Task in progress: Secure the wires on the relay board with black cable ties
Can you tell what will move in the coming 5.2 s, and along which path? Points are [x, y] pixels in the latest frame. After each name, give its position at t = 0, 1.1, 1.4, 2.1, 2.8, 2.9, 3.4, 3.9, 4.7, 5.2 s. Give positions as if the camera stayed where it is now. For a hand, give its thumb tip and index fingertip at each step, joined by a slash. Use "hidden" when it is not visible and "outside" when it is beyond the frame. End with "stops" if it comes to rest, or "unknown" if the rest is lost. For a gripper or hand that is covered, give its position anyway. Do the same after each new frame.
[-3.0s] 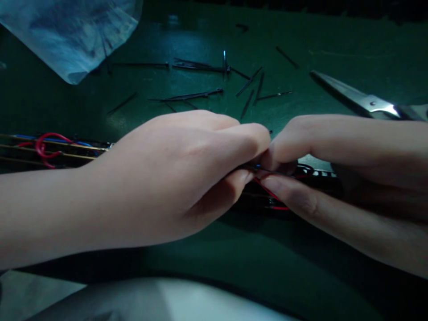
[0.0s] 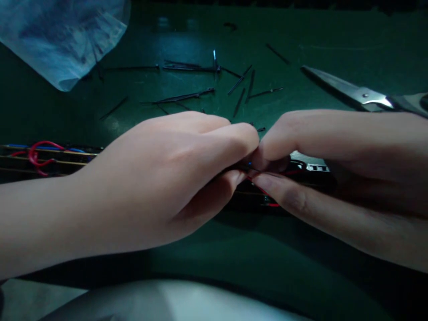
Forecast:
long black relay board with red and blue wires: [259, 192] [261, 193] [260, 193] [261, 193] [252, 196] [255, 193] [258, 193] [262, 188] [264, 187] [281, 193]
black cable tie: [250, 171] [250, 171] [250, 169] [251, 168] [246, 175] [248, 170] [248, 172] [250, 166] [254, 159] [258, 159]
left hand: [231, 167]/[233, 173] [229, 167]/[227, 179] [229, 168]/[226, 179] [231, 167]/[225, 180] [225, 168]/[226, 175] [224, 167]/[228, 172] [225, 164]/[225, 180] [225, 158]/[236, 169] [232, 162]/[237, 166] [241, 195]/[248, 193]
right hand: [261, 178]/[256, 187] [265, 174]/[264, 185] [262, 176]/[262, 185] [263, 171]/[256, 181] [261, 183]/[252, 181] [261, 184]/[253, 177] [262, 177]/[255, 181] [265, 173]/[251, 178] [272, 158]/[272, 168] [265, 157]/[262, 165]

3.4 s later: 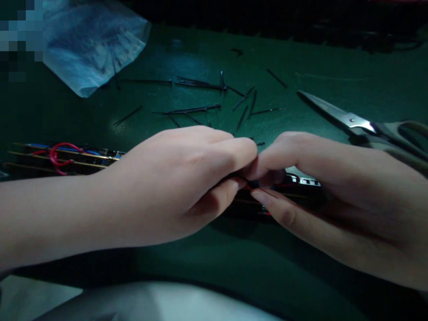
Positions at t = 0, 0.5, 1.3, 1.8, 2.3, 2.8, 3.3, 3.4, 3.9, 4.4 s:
long black relay board with red and blue wires: [257, 202] [260, 197] [262, 196] [277, 203] [265, 191] stops
black cable tie: [249, 182] [251, 176] [255, 171] [258, 171] [258, 156] [265, 144] hidden hidden hidden hidden
black cable tie: hidden hidden hidden hidden hidden hidden hidden hidden [239, 142] [241, 126]
left hand: [228, 173]/[228, 188] [228, 168]/[238, 178] [235, 172]/[239, 175] [242, 202]/[248, 201] [243, 191]/[240, 193] [216, 159]/[238, 171] [208, 147]/[237, 169] [207, 148]/[237, 170] [218, 143]/[241, 134] [232, 154]/[224, 156]
right hand: [261, 187]/[255, 190] [264, 184]/[252, 188] [270, 171]/[270, 180] [264, 170]/[261, 177] [270, 151]/[272, 157] [274, 145]/[273, 149] [285, 157]/[262, 169] [284, 162]/[261, 175] [282, 161]/[261, 172] [288, 146]/[268, 157]

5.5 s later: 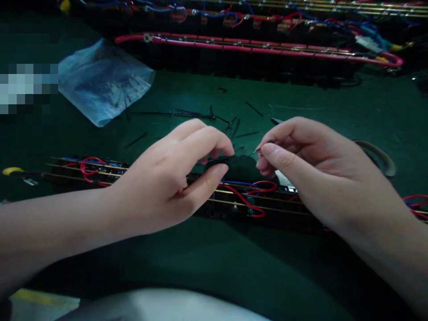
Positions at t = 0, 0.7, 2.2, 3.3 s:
black cable tie: [243, 155] [251, 165] [249, 168] [246, 173]
left hand: [220, 164]/[228, 159] [233, 197]/[233, 181] [226, 196]/[229, 187] [225, 194]/[229, 189]
right hand: [260, 146]/[259, 152] [259, 158]/[261, 168] [258, 161]/[258, 172] [245, 171]/[247, 182]

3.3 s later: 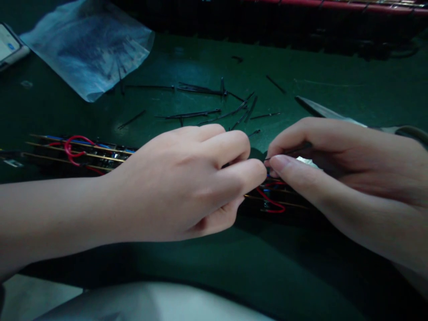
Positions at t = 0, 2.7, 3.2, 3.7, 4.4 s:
black cable tie: [266, 160] hidden hidden hidden [267, 149]
left hand: [238, 186]/[241, 179] [229, 180]/[255, 170] [261, 210]/[249, 166] [233, 189]/[251, 172] [239, 187]/[242, 177]

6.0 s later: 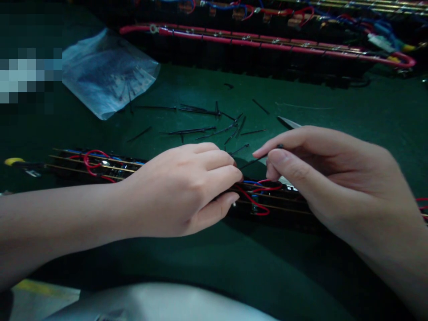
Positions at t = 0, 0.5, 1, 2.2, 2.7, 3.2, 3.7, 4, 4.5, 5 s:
long black relay board with red and blue wires: [252, 197] [252, 197] [252, 197] [252, 197] [252, 197] [251, 196] [246, 199] [207, 197] [203, 202] [221, 201]
black cable tie: [258, 158] [266, 158] [268, 158] [273, 161] [284, 167] [292, 167] [283, 175] [283, 181] [293, 180] [255, 204]
left hand: [236, 192]/[235, 182] [235, 195]/[246, 176] [235, 195]/[247, 178] [217, 173]/[226, 174] [218, 174]/[231, 171] [238, 199]/[240, 179] unknown
right hand: [265, 154]/[258, 159] [270, 151]/[267, 161] [269, 150]/[276, 164] [272, 154]/[272, 167] [285, 159]/[291, 170] [294, 158]/[301, 176] [288, 174]/[292, 182] [287, 183]/[293, 193] [292, 178]/[299, 190] [267, 209]/[253, 218]

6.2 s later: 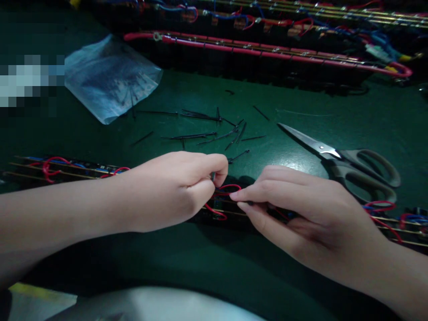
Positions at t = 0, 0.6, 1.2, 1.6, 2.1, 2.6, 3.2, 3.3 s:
left hand: [208, 178]/[213, 191] [214, 180]/[225, 187] [229, 185]/[229, 192] [224, 185]/[226, 193] [221, 186]/[225, 194] [220, 189]/[225, 200] stops
right hand: [246, 199]/[233, 206] [248, 199]/[238, 210] [249, 200]/[237, 209] [246, 199]/[236, 208] [246, 198]/[237, 207] [248, 203]/[241, 213] stops

